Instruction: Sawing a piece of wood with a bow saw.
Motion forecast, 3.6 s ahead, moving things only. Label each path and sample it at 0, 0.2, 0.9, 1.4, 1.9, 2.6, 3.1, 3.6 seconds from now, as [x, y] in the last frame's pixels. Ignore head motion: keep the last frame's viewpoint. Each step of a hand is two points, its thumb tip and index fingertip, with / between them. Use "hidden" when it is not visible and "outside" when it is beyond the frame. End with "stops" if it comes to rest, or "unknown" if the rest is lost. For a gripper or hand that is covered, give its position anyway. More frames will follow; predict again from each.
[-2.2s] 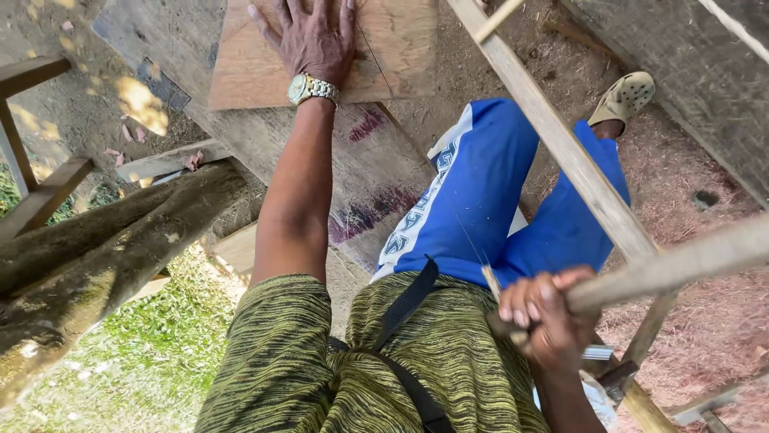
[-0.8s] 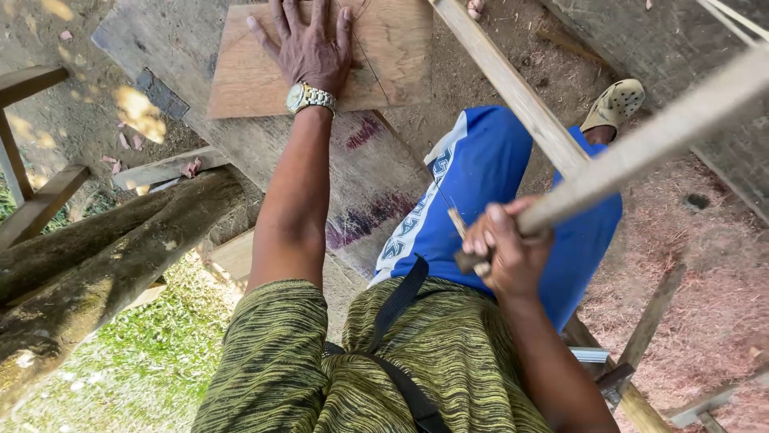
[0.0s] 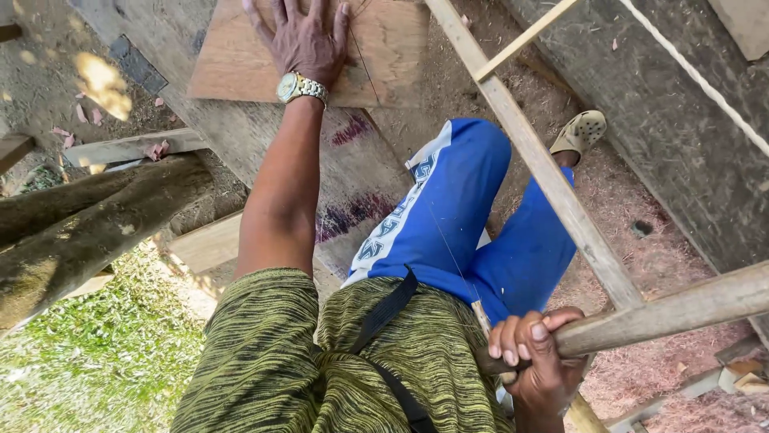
wooden bow saw: [531, 150] [517, 124] [468, 58] [445, 47] [444, 53] [467, 59] [504, 113] [468, 66]
left hand: [344, 4]/outside [343, 3]/outside outside outside outside outside stops
right hand: [537, 328]/[549, 326] [515, 282]/[531, 277] [462, 202]/[491, 162] [448, 195]/[470, 174] [446, 211]/[457, 216] [477, 216]/[486, 224] [514, 298]/[521, 302] [444, 181]/[454, 191]

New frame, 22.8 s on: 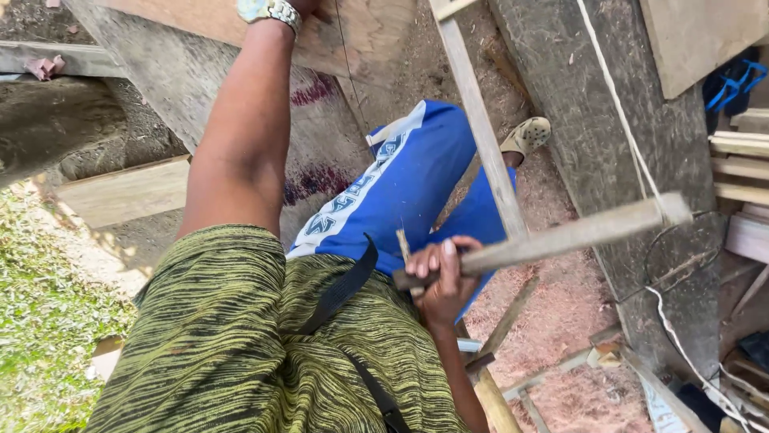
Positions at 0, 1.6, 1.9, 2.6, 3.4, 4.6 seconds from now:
wooden bow saw: [478, 120] [498, 108] [503, 137] [493, 153] [487, 165] [464, 219]
right hand: [449, 244]/[455, 239] [467, 236]/[478, 235] [477, 285]/[489, 283] [452, 267]/[462, 267] [433, 262]/[446, 265] [430, 341]/[445, 342]

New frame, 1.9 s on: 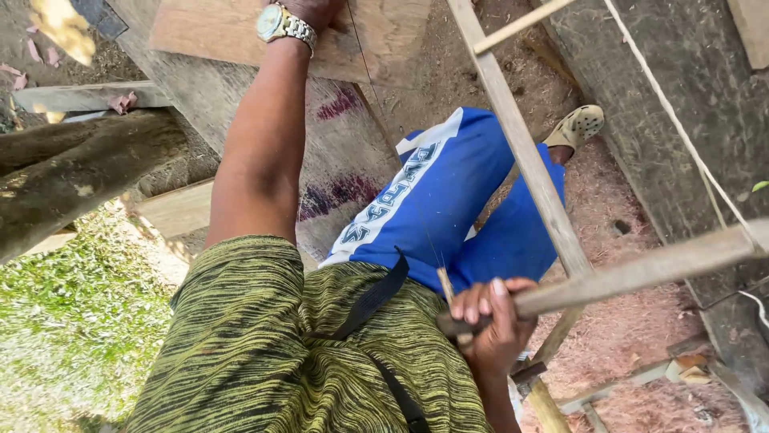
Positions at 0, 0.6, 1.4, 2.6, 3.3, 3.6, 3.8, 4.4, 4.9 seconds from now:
wooden bow saw: [514, 130] [504, 147] [498, 160] [482, 218] [480, 148] [495, 214] [489, 206] [463, 107] [496, 224]
right hand: [499, 286]/[512, 283] [471, 268]/[482, 268] [450, 264]/[465, 266] [454, 345]/[470, 346] [430, 253]/[441, 261] [461, 350]/[478, 351] [455, 333]/[472, 334] [412, 203]/[419, 218] [461, 367]/[480, 368]

